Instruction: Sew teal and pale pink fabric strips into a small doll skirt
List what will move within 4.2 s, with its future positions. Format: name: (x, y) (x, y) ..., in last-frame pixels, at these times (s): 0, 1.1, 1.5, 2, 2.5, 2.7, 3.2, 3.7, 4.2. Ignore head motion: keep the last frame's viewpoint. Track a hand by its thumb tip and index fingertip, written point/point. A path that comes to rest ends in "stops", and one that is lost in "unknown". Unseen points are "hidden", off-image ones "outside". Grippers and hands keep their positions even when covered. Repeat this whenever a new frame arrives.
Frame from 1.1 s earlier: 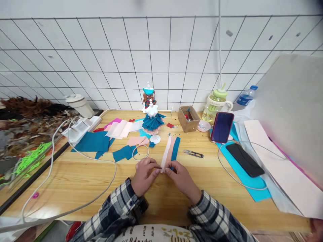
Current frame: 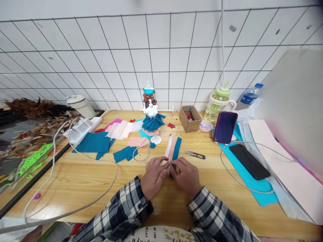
left hand: (167, 170)/(174, 163) (168, 168)/(171, 169) (168, 167)/(171, 173) (171, 171)/(177, 171) (171, 176)/(177, 178) (169, 175)/(175, 177) (163, 168)/(168, 168) (166, 169)/(170, 169) (167, 170)/(171, 172)
right hand: (172, 165)/(170, 165) (172, 168)/(169, 167) (172, 169)/(169, 167) (179, 163)/(181, 164) (194, 112)/(194, 111) (192, 112)/(191, 111) (176, 156)/(173, 155) (171, 168)/(169, 168) (172, 168)/(172, 170)

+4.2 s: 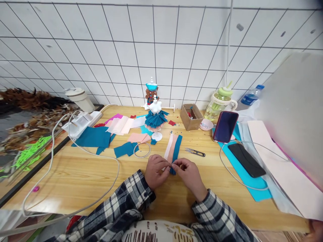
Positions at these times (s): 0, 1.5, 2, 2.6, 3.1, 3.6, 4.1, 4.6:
joined teal and pink fabric strips: (172, 153) (168, 168) stops
left hand: (168, 166)/(172, 168) (184, 170)/(183, 170) (185, 169)/(184, 169) (186, 175)/(186, 175) (184, 175)/(185, 176) (184, 175)/(186, 175) (179, 170)/(185, 167) (161, 170)/(165, 161)
right hand: (173, 165)/(172, 166) (193, 172)/(195, 158) (192, 181)/(188, 173) (193, 183)/(188, 176) (194, 186)/(188, 176) (192, 185)/(186, 173) (194, 184)/(188, 176) (186, 190)/(180, 183)

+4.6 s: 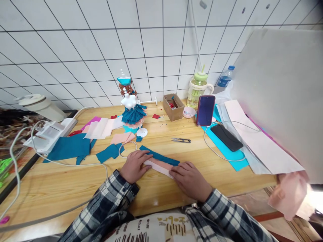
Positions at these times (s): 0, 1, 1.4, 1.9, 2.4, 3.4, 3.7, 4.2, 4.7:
thin white tape roll: (128, 149) (128, 149) (128, 149) (130, 148) (146, 157) (148, 165) (145, 163) (146, 167) (124, 148)
left hand: (150, 166)/(153, 156) (156, 168)/(155, 170) (141, 160)/(142, 154) (130, 155)/(131, 155) (149, 170)/(153, 166) (148, 169)/(153, 167) (149, 171)/(152, 170) (148, 172)/(151, 174) (126, 153)/(128, 150)
right hand: (176, 179)/(170, 174) (168, 169)/(168, 170) (170, 170)/(164, 162) (169, 168)/(163, 162) (153, 166)/(152, 158) (156, 165)/(154, 161) (156, 166)/(155, 162) (156, 170)/(153, 172) (163, 162)/(163, 165)

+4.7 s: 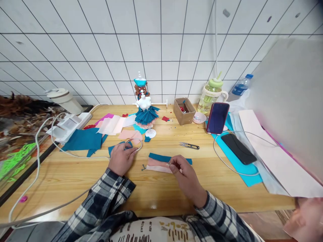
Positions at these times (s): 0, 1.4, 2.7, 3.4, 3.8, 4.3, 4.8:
left hand: (135, 151)/(136, 148) (155, 173)/(169, 165) (161, 165)/(165, 164) (165, 169)/(169, 170) (163, 168)/(169, 167) (162, 171)/(167, 172) (159, 173)/(165, 173)
right hand: (171, 165)/(170, 168) (172, 168)/(168, 165) (168, 169)/(162, 164) (169, 170)/(166, 170) (168, 170)/(165, 167) (171, 169)/(173, 171) (192, 109)/(189, 108)

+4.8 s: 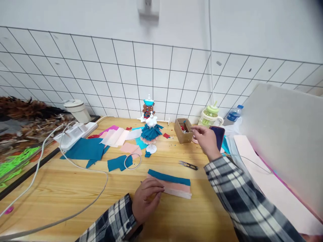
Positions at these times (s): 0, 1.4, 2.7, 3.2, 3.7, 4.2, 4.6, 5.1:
left hand: (159, 191)/(165, 192) (160, 187)/(164, 187) (167, 195)/(169, 182) (167, 192)/(167, 194) stops
right hand: (193, 130)/(191, 129) (166, 186)/(164, 181) (180, 187)/(176, 185) (176, 189)/(171, 188) (173, 190)/(169, 191) (173, 192)/(170, 194) (174, 192)/(171, 188) (173, 193)/(169, 189)

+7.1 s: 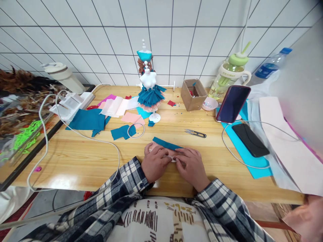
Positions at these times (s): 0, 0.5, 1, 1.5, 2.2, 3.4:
left hand: (169, 159)/(171, 161) (171, 159)/(173, 159) (174, 157)/(173, 156) (172, 156)/(172, 154) (174, 156)/(173, 156) (172, 156)/(170, 152)

